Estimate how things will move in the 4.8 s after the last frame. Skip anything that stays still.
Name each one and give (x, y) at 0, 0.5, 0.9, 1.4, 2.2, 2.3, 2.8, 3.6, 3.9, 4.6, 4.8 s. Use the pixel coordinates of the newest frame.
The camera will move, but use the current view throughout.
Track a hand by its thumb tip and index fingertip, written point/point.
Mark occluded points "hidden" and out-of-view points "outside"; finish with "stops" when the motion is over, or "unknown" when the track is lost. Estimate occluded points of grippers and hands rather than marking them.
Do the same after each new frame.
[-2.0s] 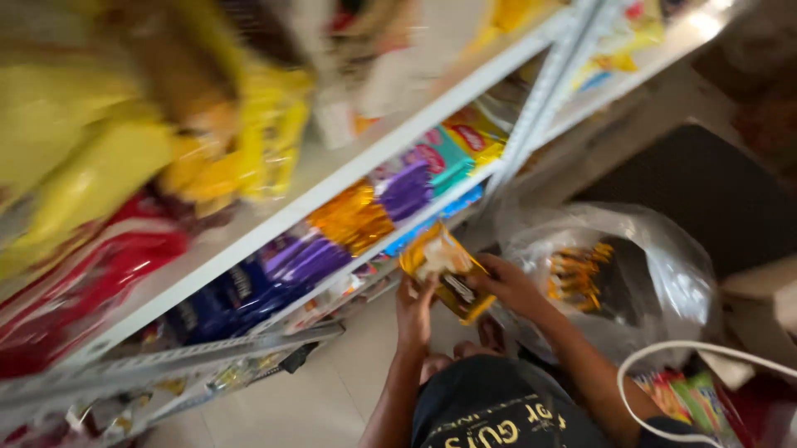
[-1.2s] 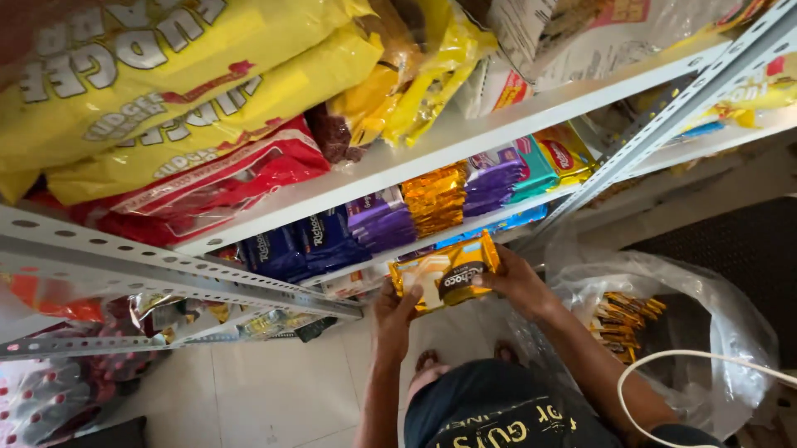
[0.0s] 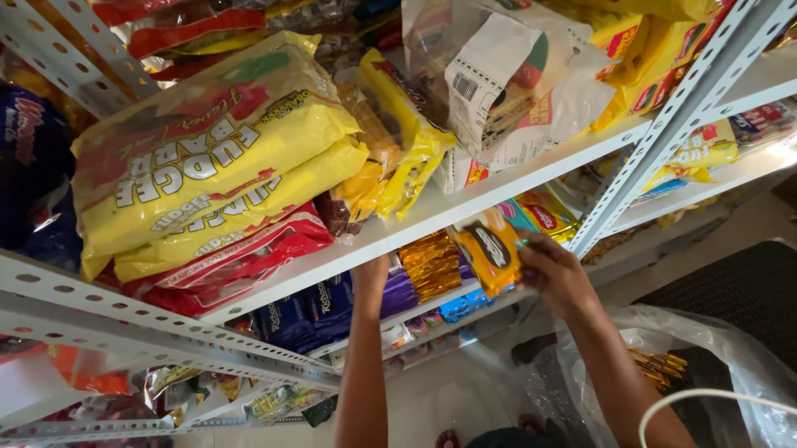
left hand: (381, 241)/(379, 232) (393, 231)/(391, 228) (392, 231)/(390, 228) (388, 235)/(386, 228) (388, 232)/(386, 229) (388, 233)/(386, 229) (387, 237)/(386, 234) (386, 239)/(387, 236) (404, 245)/(394, 236) (388, 249)/(386, 246) (388, 248)/(386, 244)
right hand: (527, 250)/(516, 235) (471, 214)/(466, 210) (462, 211)/(460, 205) (460, 214)/(458, 204) (449, 219)/(449, 209) (451, 221)/(450, 210) (458, 216)/(458, 207) stops

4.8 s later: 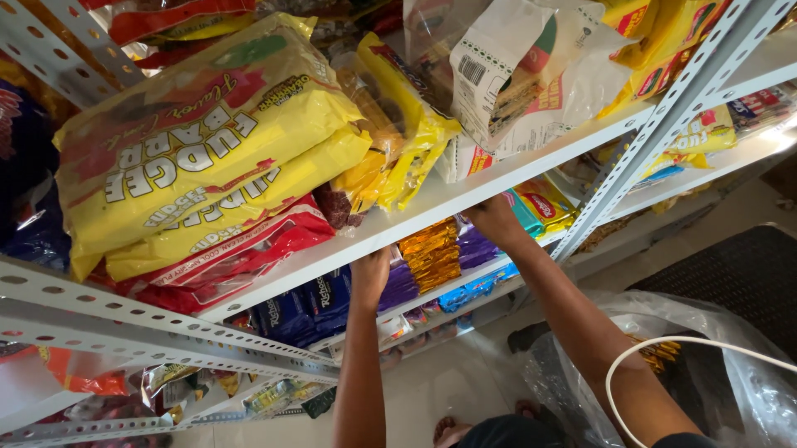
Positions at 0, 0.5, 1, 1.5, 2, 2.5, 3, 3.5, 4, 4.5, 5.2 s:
left hand: (387, 239)/(384, 236) (388, 241)/(386, 238) (401, 235)/(397, 228) (401, 242)/(395, 224) (402, 235)/(395, 227) (389, 234)/(387, 225) (400, 218)/(394, 215) (397, 218)/(396, 213) (397, 220)/(395, 215) (391, 221)/(390, 221) (351, 250)/(355, 250)
right hand: (460, 205)/(459, 195) (457, 205)/(455, 203) (455, 205)/(449, 203) (456, 210)/(450, 207) (455, 212)/(449, 206) (462, 199)/(461, 196) (448, 199)/(448, 199) (443, 208)/(441, 197) (440, 197)/(438, 200) (445, 205)/(453, 212) (497, 196)/(488, 186)

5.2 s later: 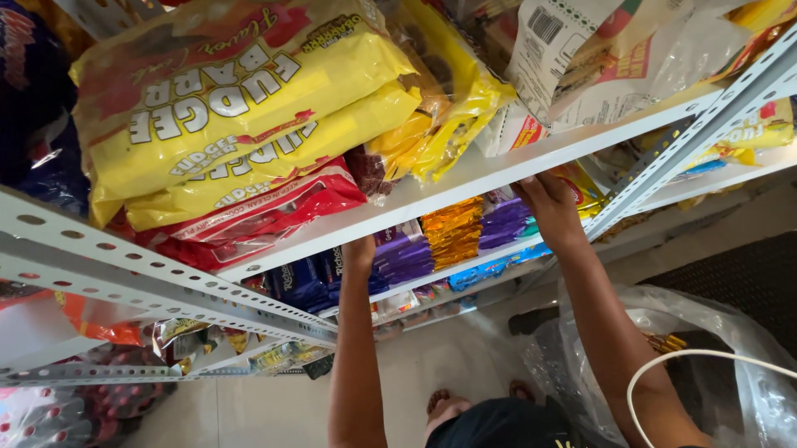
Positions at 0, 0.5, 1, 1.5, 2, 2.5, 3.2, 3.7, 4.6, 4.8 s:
left hand: (365, 219)/(368, 219) (366, 224)/(367, 219) (359, 224)/(360, 220) (352, 226)/(350, 224) (352, 228)/(354, 221) (451, 281)/(446, 261) (512, 276)/(480, 234) (508, 273)/(475, 231) (498, 256)/(473, 228) (496, 257)/(472, 228)
right hand: (528, 175)/(517, 164) (554, 203)/(538, 199) (543, 246)/(532, 246) (517, 175)/(511, 170) (517, 183)/(511, 172) (526, 295)/(528, 293) (558, 407)/(557, 407) (548, 410)/(548, 412) (549, 412)/(553, 419) (549, 412)/(553, 420)

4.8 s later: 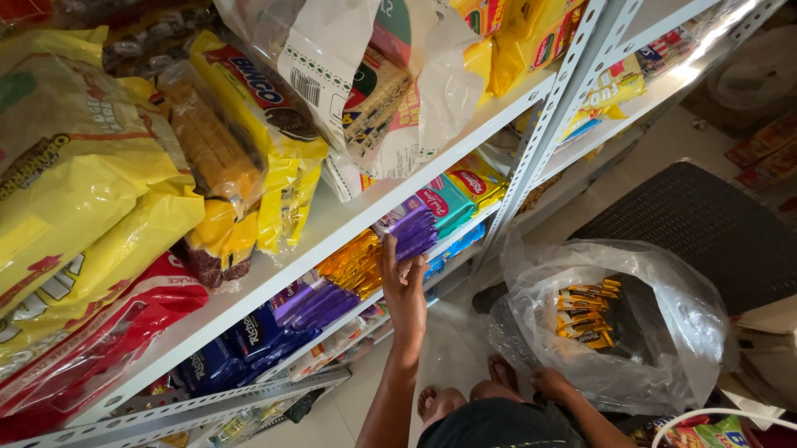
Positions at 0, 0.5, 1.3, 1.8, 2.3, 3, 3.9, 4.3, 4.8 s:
clear plastic bag of wafer packs: (610, 325) (610, 325) (595, 282) (582, 284) (571, 304) (618, 289) (642, 255) (634, 266) (628, 273)
left hand: (420, 259)/(391, 235) (447, 302)/(432, 277) (493, 348)/(497, 338) (502, 348)/(502, 342) (498, 339)/(498, 324) (563, 295)/(557, 280) (556, 291)/(550, 276) (549, 292)/(543, 274) (550, 298)/(546, 281)
right hand: (530, 380)/(535, 387) (538, 417)/(534, 416) (523, 326)/(519, 329) (490, 302)/(493, 298) (546, 315)/(547, 319) (588, 293)/(588, 289) (568, 260)/(572, 253) (559, 276)/(565, 267) (562, 328)/(572, 322)

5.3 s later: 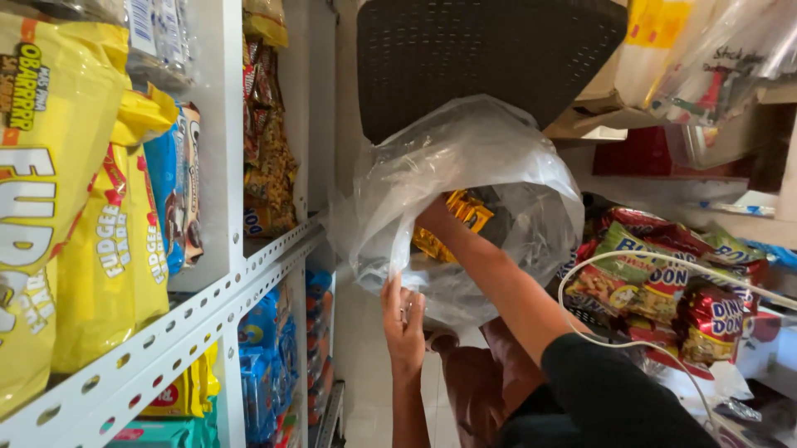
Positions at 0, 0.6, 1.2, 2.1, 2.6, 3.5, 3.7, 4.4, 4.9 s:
gold Richoco wafer packs: hidden hidden (421, 242) (426, 382) outside outside outside outside outside
clear plastic bag of wafer packs: (458, 209) (460, 212) (448, 234) (511, 385) stops
left hand: (419, 298)/(398, 274) (415, 299)/(396, 276) (410, 297)/(390, 275) (389, 429)/(386, 408) outside outside outside outside outside
right hand: (430, 195)/(427, 178) (417, 204)/(408, 187) (437, 228)/(430, 216) (453, 321)/(445, 312) outside/(370, 441) (349, 427)/(362, 425) outside/(352, 446) outside outside

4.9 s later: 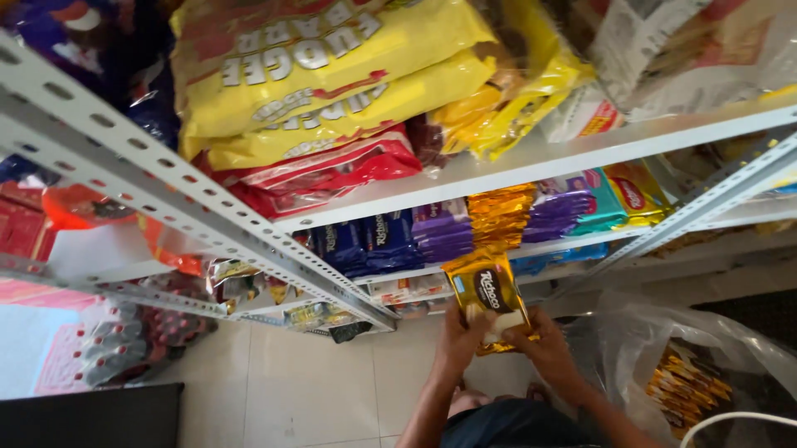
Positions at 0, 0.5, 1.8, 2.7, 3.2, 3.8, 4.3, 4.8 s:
gold Richoco wafer packs: (491, 300) (473, 309) (530, 343) (545, 290) (555, 319) (625, 352) (630, 355) (554, 310)
left hand: (488, 314)/(483, 303) (471, 330)/(464, 309) (498, 298)/(499, 302) (530, 301)/(529, 278) (540, 316)/(545, 297) unknown
right hand: (509, 333)/(513, 321) (501, 337)/(497, 327) (561, 352)/(554, 328) (567, 324)/(571, 309) (600, 312)/(592, 303) (631, 329)/(637, 327) (641, 336)/(640, 335) (661, 324)/(659, 314)

